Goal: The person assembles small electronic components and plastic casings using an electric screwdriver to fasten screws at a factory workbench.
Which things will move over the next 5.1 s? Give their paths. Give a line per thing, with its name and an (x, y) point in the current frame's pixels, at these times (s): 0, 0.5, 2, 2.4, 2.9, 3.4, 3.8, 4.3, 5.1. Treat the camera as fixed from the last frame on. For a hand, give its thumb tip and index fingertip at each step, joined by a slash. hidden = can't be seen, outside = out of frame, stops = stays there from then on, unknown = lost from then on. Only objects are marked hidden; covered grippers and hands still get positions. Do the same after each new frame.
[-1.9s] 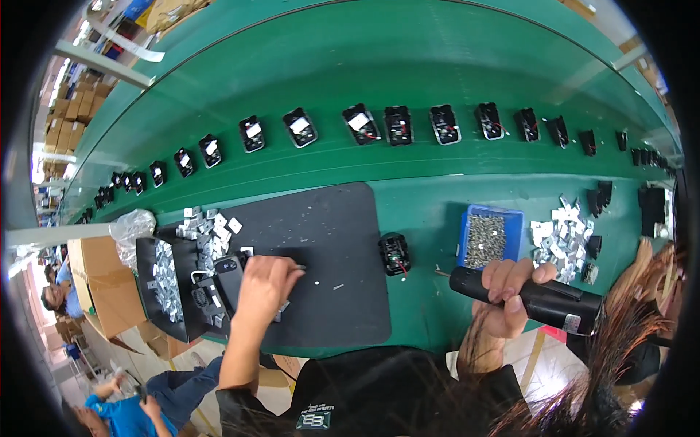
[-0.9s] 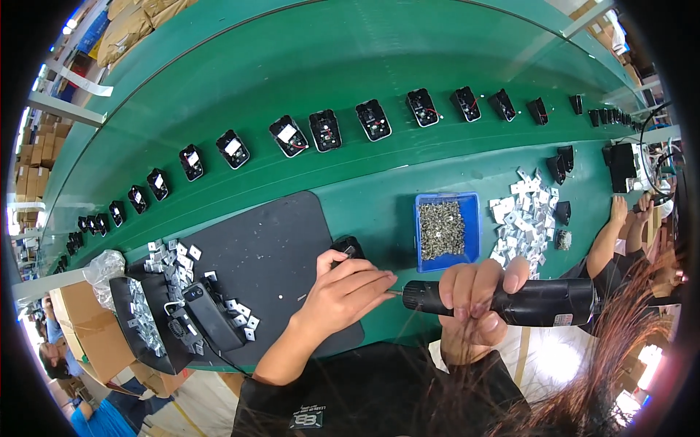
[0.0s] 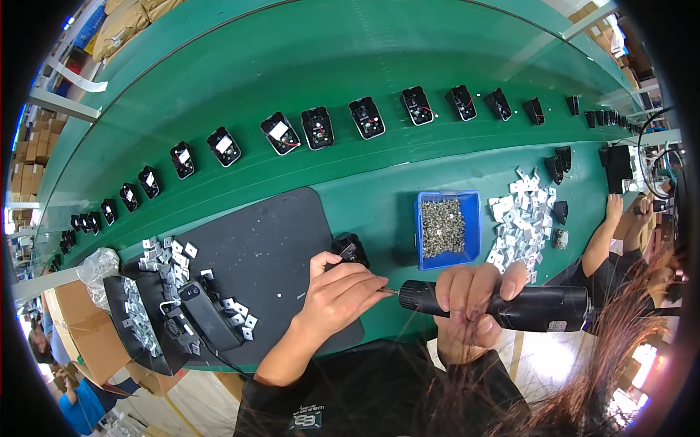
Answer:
black electric screwdriver: (499, 304) (492, 300) (465, 264) (466, 262) (467, 269) (543, 256) (539, 235) (533, 227) (524, 244)
black plastic casing: (350, 250) (350, 250) (370, 256) (374, 255) (379, 252) (326, 113) (332, 107) (326, 116) (326, 116)
black plastic casing: (317, 128) (317, 128) (317, 128) (317, 128) (317, 128) (317, 128) (317, 128) (333, 184) (392, 254)
small square metal plate: (349, 251) (349, 251) (372, 247) (376, 246) (380, 244) (322, 105) (329, 104) hidden hidden
left hand: (385, 295)/(379, 285) (385, 293)/(379, 276) (375, 277)/(371, 231) (377, 275)/(375, 231) (382, 273)/(379, 229) (330, 140)/(313, 92) (323, 143)/(320, 85) (341, 204)/(331, 142) (274, 324)/(263, 320)
right hand: (481, 328)/(508, 290) (474, 330)/(502, 290) (419, 266)/(455, 245) (421, 264)/(455, 245) (411, 269)/(445, 253) (519, 253)/(547, 229) (512, 222)/(539, 206) (506, 213)/(535, 198) (541, 254)/(562, 224)

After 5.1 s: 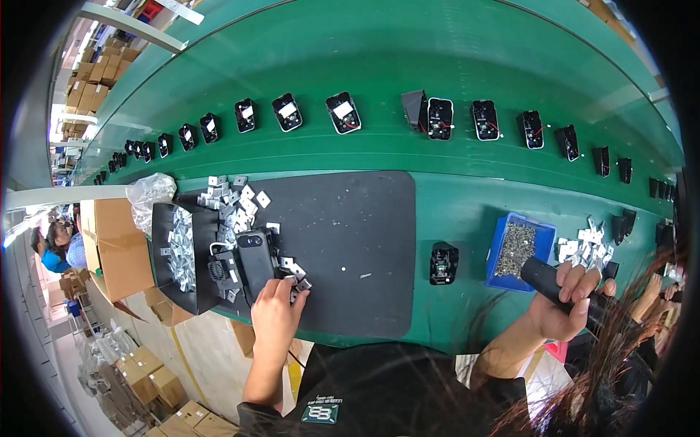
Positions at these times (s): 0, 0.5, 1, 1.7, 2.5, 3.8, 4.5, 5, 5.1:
black electric screwdriver: (569, 295) (577, 318) (581, 333) (573, 344) (570, 331) (540, 301) (593, 318) (583, 279) (586, 283)
black plastic casing: (443, 263) (443, 263) (445, 262) (458, 259) (458, 259) (467, 257) (428, 98) stops
black plastic casing: (440, 118) (440, 118) (440, 118) (440, 118) (440, 118) (440, 118) (440, 118) (438, 126) (447, 131)
small square metal plate: (300, 287) (351, 282) (443, 254) (458, 255) (458, 255) (471, 249) (430, 96) stops
left hand: (303, 295)/(293, 288) (351, 291)/(345, 286) (436, 264)/(443, 246) (462, 308)/(472, 290) (460, 308)/(471, 285) (457, 278)/(473, 234) (427, 118)/(414, 73) (398, 145)/(413, 92) (405, 150)/(414, 98)
right hand: (581, 310)/(607, 287) (579, 339)/(609, 316) (571, 350)/(600, 327) (555, 372)/(591, 348) (553, 359)/(583, 333) (499, 281)/(531, 281) (580, 310)/(603, 298) (561, 260)/(588, 253) (566, 264)/(591, 255)

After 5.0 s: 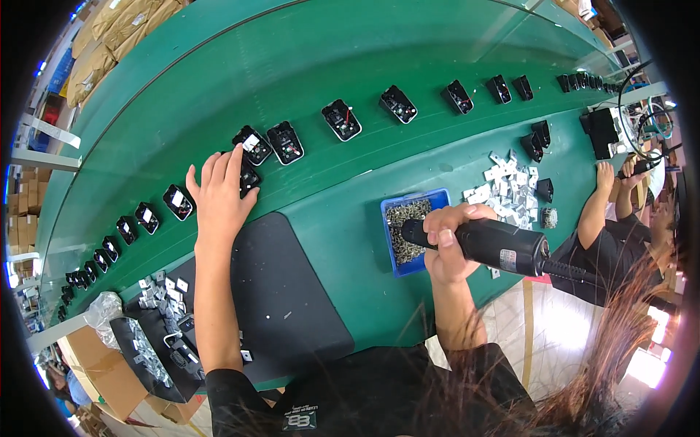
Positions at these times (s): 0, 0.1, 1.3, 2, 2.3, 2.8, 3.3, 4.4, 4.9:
black electric screwdriver: (479, 240) (485, 242) (489, 265) (511, 266) (514, 272) (509, 253) (491, 236) (543, 278) (539, 272)
black plastic casing: (245, 176) (245, 181) (338, 273) (352, 263) (352, 263) (354, 264) (356, 265) (361, 251) (361, 251)
small square metal plate: hidden hidden (238, 328) (352, 260) (353, 259) (353, 257) (356, 258) hidden hidden
left hand: (252, 194)/(237, 144) (255, 198)/(234, 152) (245, 332)/(239, 324) (350, 267)/(343, 258) (349, 259)/(344, 242) (353, 260)/(349, 238) (357, 269)/(355, 245) (425, 259)/(428, 247) (424, 262)/(421, 252)
right hand: (439, 233)/(472, 210) (447, 235)/(478, 210) (484, 269)/(517, 235) (487, 265)/(517, 235) (501, 280)/(529, 245) (487, 252)/(515, 221) (452, 231)/(481, 206) (546, 303)/(574, 263) (535, 291)/(557, 254)

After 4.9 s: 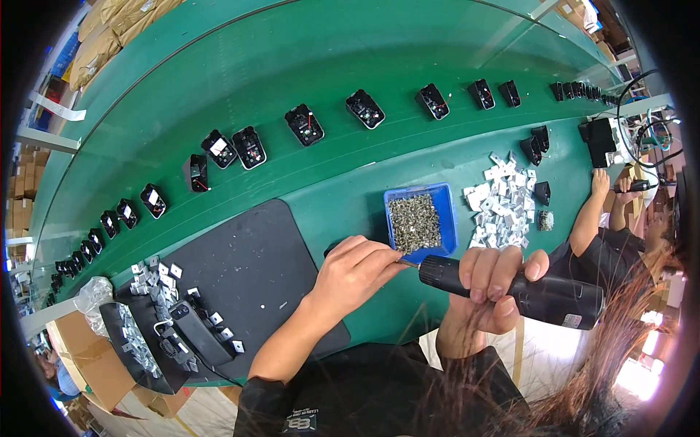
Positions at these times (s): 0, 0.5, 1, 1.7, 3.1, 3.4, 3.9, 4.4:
black electric screwdriver: (512, 290) (452, 277) (438, 271) (437, 268) (494, 238) (490, 239) (492, 252) (513, 268)
black plastic casing: (331, 250) (346, 263) (348, 258) (358, 252) (228, 143) stops
black plastic casing: (248, 147) (248, 147) (248, 147) (248, 147) (346, 251) (348, 244) stops
small square metal plate: hidden (345, 255) (347, 252) (358, 247) (227, 141) stops
small square metal plate: hidden hidden hidden hidden hidden hidden (266, 335) (311, 292)
left hand: (398, 267)/(394, 257) (343, 291)/(338, 237) (353, 280)/(347, 233) (361, 275)/(358, 229) (359, 278)/(350, 226) (265, 327)/(253, 326) (269, 343)/(262, 335) (308, 300)/(301, 295)
right hand: (506, 309)/(534, 271) (412, 286)/(449, 259) (390, 272)/(426, 254) (395, 272)/(426, 250) (484, 235)/(516, 212) (518, 244)/(537, 222) (507, 259)/(533, 229) (513, 279)/(540, 247)

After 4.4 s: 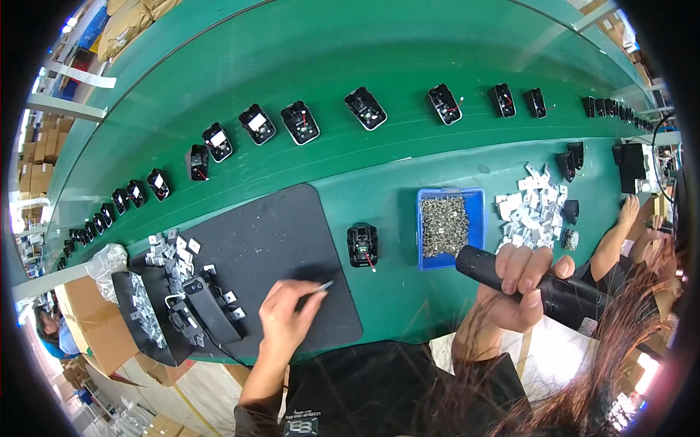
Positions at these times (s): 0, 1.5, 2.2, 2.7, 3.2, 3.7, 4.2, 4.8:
black electric screwdriver: (534, 286) (528, 305) (526, 297) (473, 258) (462, 256) (523, 265) (541, 265) (516, 228)
black plastic casing: (362, 245) (362, 245) (362, 245) (377, 237) (380, 234) (367, 206) (301, 113) (278, 115)
black plastic casing: (300, 122) (300, 122) (300, 122) (300, 122) (300, 122) (300, 122) (300, 122) (381, 258)
small square metal plate: (325, 286) (373, 231) (373, 231) (380, 228) (383, 225) (364, 202) (297, 111) (275, 115)
left hand: (321, 293)/(314, 288) (393, 287)/(401, 273) (398, 295)/(389, 249) (382, 259)/(380, 212) (387, 258)/(384, 212) (366, 228)/(356, 180) (305, 146)/(285, 93) (378, 280)/(386, 229)
right hand: (533, 297)/(563, 268) (532, 333)/(566, 297) (524, 332)/(556, 293) (426, 251)/(464, 235) (411, 248)/(445, 236) (502, 279)/(540, 253) (525, 262)/(552, 245) (481, 215)/(510, 200)

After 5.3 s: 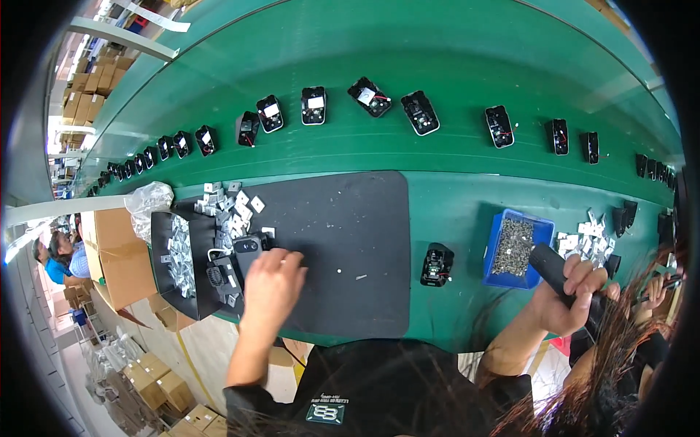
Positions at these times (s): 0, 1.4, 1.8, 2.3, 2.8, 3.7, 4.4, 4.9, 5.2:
black electric screwdriver: (569, 286) (590, 328) (588, 329) (583, 341) (578, 349) (581, 344) (546, 305) (548, 301) (554, 302)
black plastic casing: (436, 264) (449, 259) (453, 262) (496, 263) (496, 263) (496, 263) (472, 262) (477, 259) (480, 258)
small square metal plate: hidden (454, 252) (452, 254) (466, 256) (483, 258) (483, 258) (471, 256) (477, 253) (480, 252)
left hand: (305, 275)/(302, 261) (437, 259)/(439, 239) (436, 261)/(446, 235) (457, 301)/(471, 265) (472, 321)/(473, 294) (471, 327)/(473, 287) (451, 283)/(467, 241) (456, 282)/(471, 239) (457, 280)/(475, 239)
right hand: (585, 299)/(611, 286) (579, 330)/(604, 314) (577, 334)/(602, 317) (563, 360)/(596, 340) (567, 380)/(603, 359) (565, 373)/(600, 352) (505, 293)/(543, 285) (508, 291)/(541, 287) (519, 291)/(559, 282)

